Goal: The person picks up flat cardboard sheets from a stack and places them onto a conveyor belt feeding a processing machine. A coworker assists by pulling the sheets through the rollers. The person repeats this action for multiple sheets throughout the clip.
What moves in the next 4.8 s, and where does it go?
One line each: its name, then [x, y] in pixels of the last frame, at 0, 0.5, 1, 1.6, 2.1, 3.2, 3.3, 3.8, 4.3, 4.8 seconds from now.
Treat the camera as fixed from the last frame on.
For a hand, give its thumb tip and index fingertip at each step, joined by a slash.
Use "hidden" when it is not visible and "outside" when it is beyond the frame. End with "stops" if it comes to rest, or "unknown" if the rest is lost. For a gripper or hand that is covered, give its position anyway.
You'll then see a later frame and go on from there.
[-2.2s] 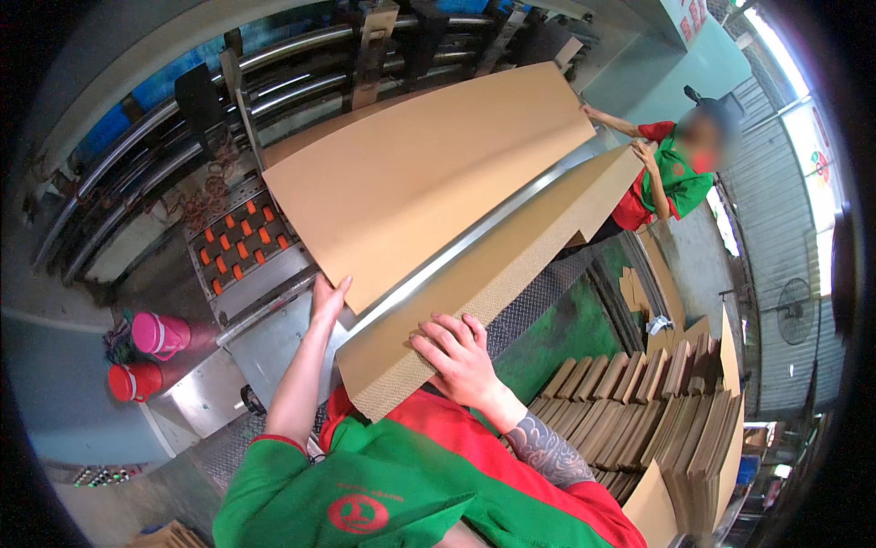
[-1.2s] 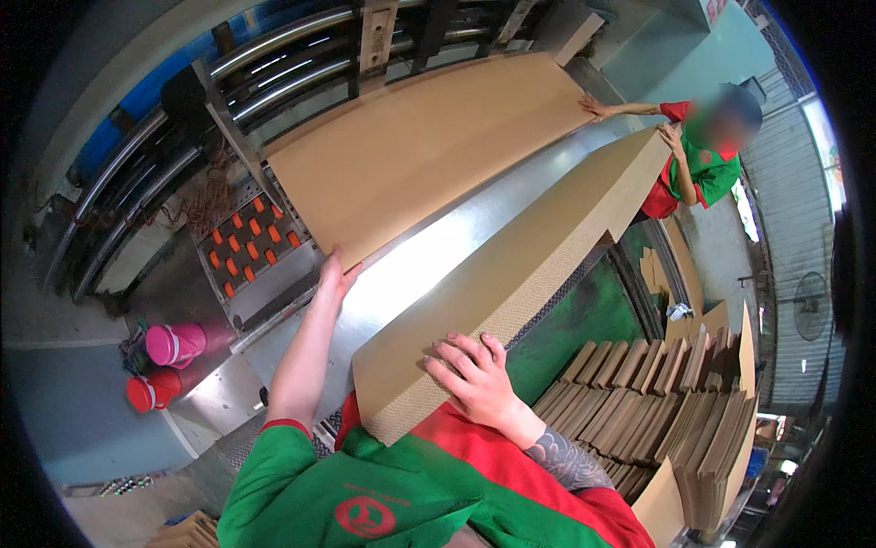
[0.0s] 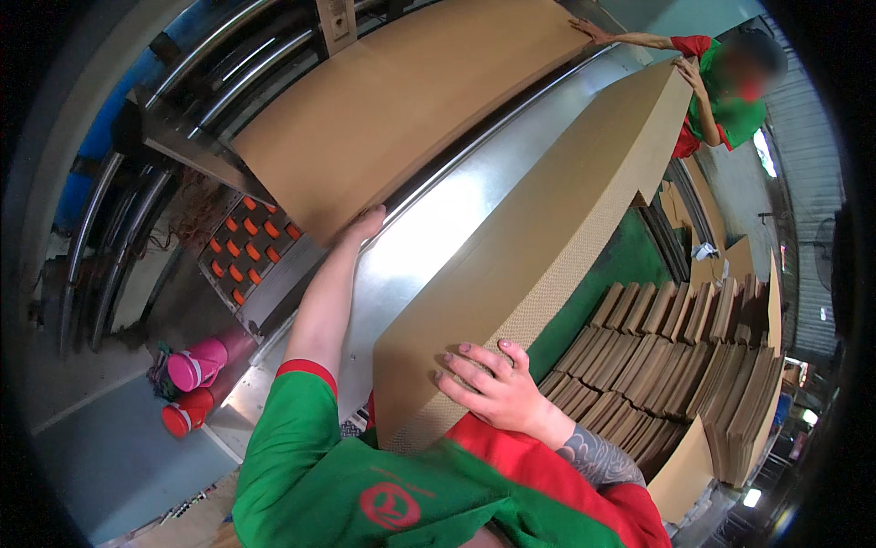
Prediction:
bundle of brown cardboard sheets: [541, 240] [575, 231] [575, 281] [515, 293] [528, 301] [514, 309] [518, 310] [523, 316] [530, 297] [482, 268]
left hand: [382, 206]/[382, 210] [376, 200]/[367, 198] [370, 300]/[360, 269] [366, 412]/[347, 374] [408, 435]/[373, 374] [437, 388]/[389, 380] [436, 387]/[391, 381] [434, 389]/[388, 384] [426, 379]/[384, 373] [363, 342]/[317, 329]
right hand: [469, 387]/[439, 376] [462, 392]/[437, 381] [459, 384]/[433, 365] [467, 370]/[443, 345] [457, 371]/[435, 345] [460, 373]/[434, 340] [460, 374]/[436, 342] [456, 377]/[431, 345] [449, 370]/[423, 339] [475, 278]/[484, 258]

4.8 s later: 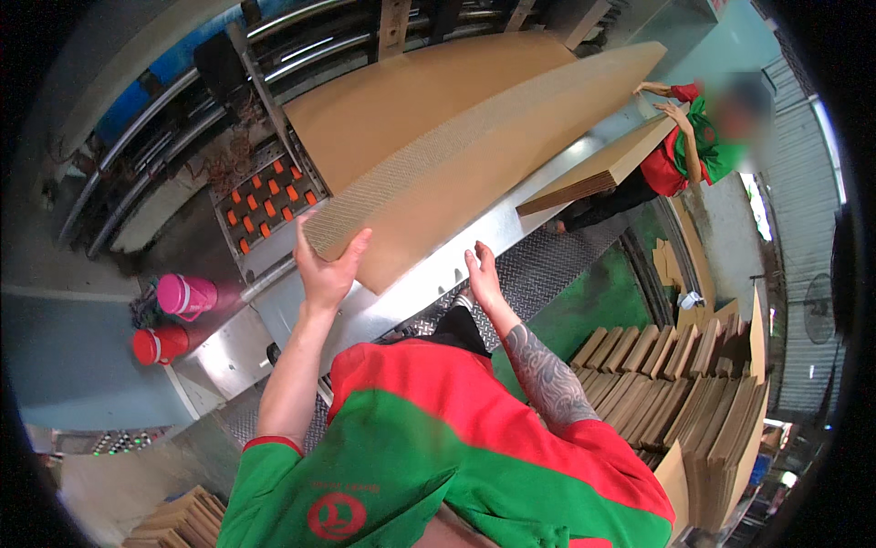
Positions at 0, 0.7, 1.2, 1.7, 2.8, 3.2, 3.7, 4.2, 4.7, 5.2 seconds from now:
bundle of brown cardboard sheets: [472, 162] [451, 127] [446, 133] [428, 107] [430, 113] [433, 105] [439, 88] stops
bundle of brown cardboard sheets: [605, 167] [605, 167] [605, 167] [605, 167] [605, 167] [605, 167] [553, 154] [540, 158] [517, 173] [531, 164]
left hand: [367, 233]/[332, 215] [310, 131]/[289, 139] [307, 296]/[297, 293] [305, 305]/[298, 302] [334, 186]/[326, 186] [328, 174]/[314, 180] [483, 218]/[456, 181] [420, 224]/[402, 202] [279, 351]/[263, 321] [263, 330]/[278, 287]
right hand: [465, 249]/[476, 239] [437, 192]/[428, 196] [431, 183]/[429, 202] [380, 164]/[380, 169] [399, 142]/[398, 152] [380, 163]/[400, 167] [469, 334]/[472, 318] [571, 213]/[586, 198] [560, 136]/[559, 133] [564, 138]/[564, 132]

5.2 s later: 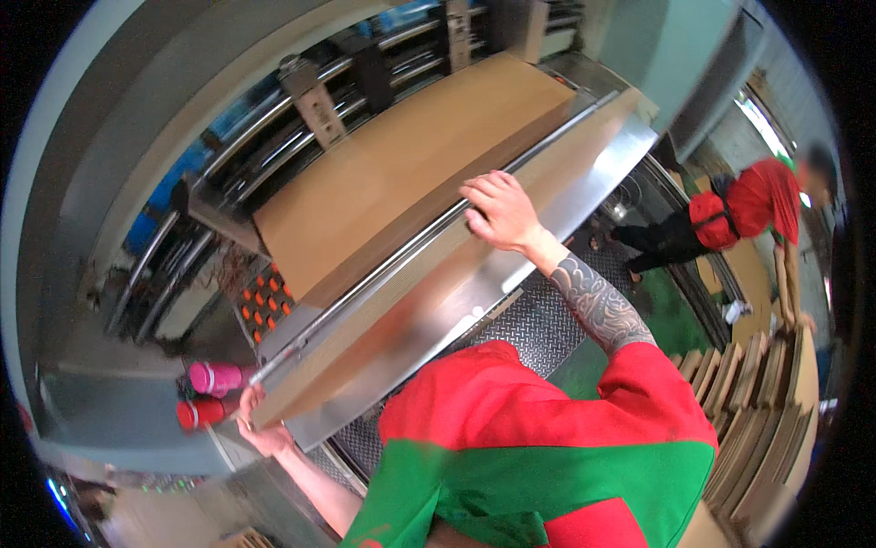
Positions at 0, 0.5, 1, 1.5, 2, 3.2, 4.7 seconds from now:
bundle of brown cardboard sheets: [452, 247] [402, 304] [385, 311] [385, 314] [381, 308] [344, 349] [329, 363]
bundle of brown cardboard sheets: hidden hidden outside outside outside outside [311, 381]
left hand: [233, 418]/[247, 387] [246, 413]/[268, 384] [241, 414]/[268, 391] [256, 412]/[276, 401] [258, 401]/[262, 381] [242, 417]/[243, 374] [270, 405]/[272, 399]
right hand: [467, 215]/[473, 203] [478, 208]/[482, 212] [465, 218]/[473, 221] [468, 214]/[472, 221] [443, 222]/[441, 212] [354, 317]/[362, 314] [405, 328]/[395, 300]

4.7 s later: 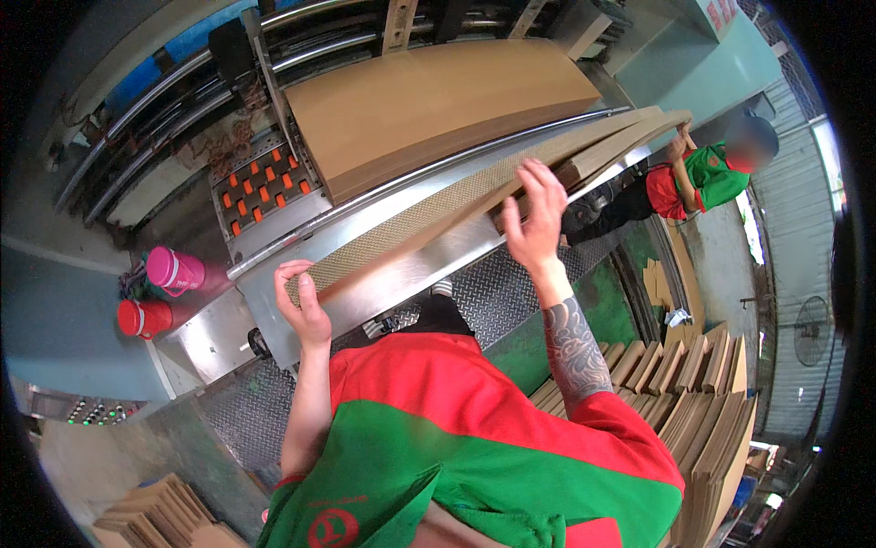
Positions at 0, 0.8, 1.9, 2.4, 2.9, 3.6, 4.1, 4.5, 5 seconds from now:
bundle of brown cardboard sheets: [472, 199] [470, 190] [477, 191] [475, 194] [475, 192] [484, 185] [484, 182] stops
bundle of brown cardboard sheets: [602, 155] [588, 160] [596, 161] [606, 180] [610, 179] [613, 155] [614, 153] stops
right hand: [510, 201]/[520, 168] [584, 186]/[585, 141] [568, 168]/[591, 145] [582, 196]/[607, 174] [574, 189]/[605, 161] [561, 167]/[586, 135] [561, 167]/[585, 137] [561, 158]/[583, 132] [563, 157]/[583, 132]

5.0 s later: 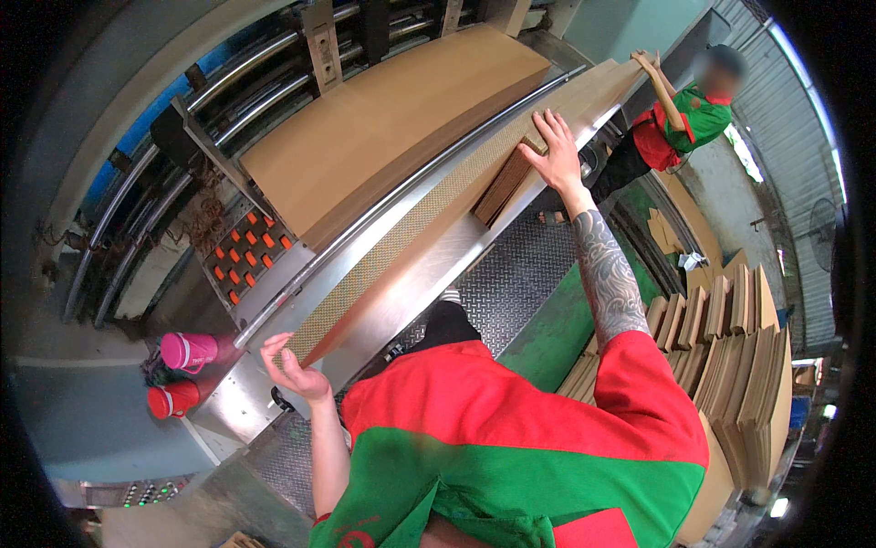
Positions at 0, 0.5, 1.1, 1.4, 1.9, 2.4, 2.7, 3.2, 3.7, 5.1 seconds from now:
bundle of brown cardboard sheets: [442, 199] [440, 202] [433, 209] [433, 208] [436, 206] [434, 208] [433, 219] [431, 221] [433, 216] [434, 213]

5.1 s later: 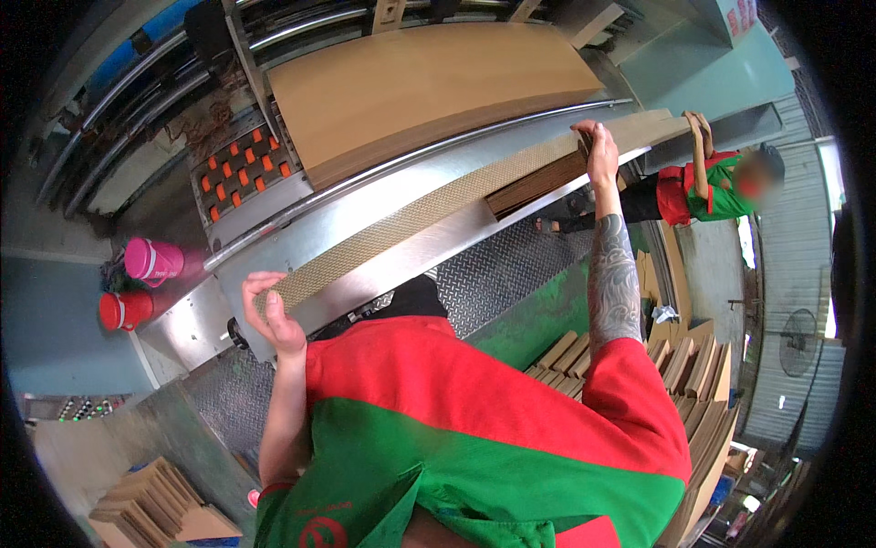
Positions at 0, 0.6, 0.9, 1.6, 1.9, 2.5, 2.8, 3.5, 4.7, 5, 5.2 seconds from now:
bundle of brown cardboard sheets: [468, 189] [456, 199] [450, 202] [472, 194] [470, 187] [470, 183] [471, 186] [474, 191] [469, 173] [499, 164] [499, 164]
bundle of brown cardboard sheets: [605, 153] [604, 160] [604, 160] [604, 159] [606, 156] [603, 152] [604, 157] [602, 156] [623, 138] stops
left hand: [273, 294]/[276, 283] [278, 295]/[279, 284] [272, 299]/[273, 287] [236, 317]/[246, 300] [230, 316]/[239, 299] [227, 315]/[237, 302] [227, 316]/[239, 305] [230, 317]/[241, 307] [222, 311]/[234, 298] stops
right hand: [599, 125]/[577, 128] [585, 195]/[578, 194] [520, 241]/[510, 249] [535, 197]/[516, 200] [527, 197]/[511, 199] [509, 202]/[499, 201] [505, 199]/[497, 203] [509, 202]/[504, 206] [587, 168]/[605, 117] [589, 166]/[584, 114] [588, 165]/[584, 115]

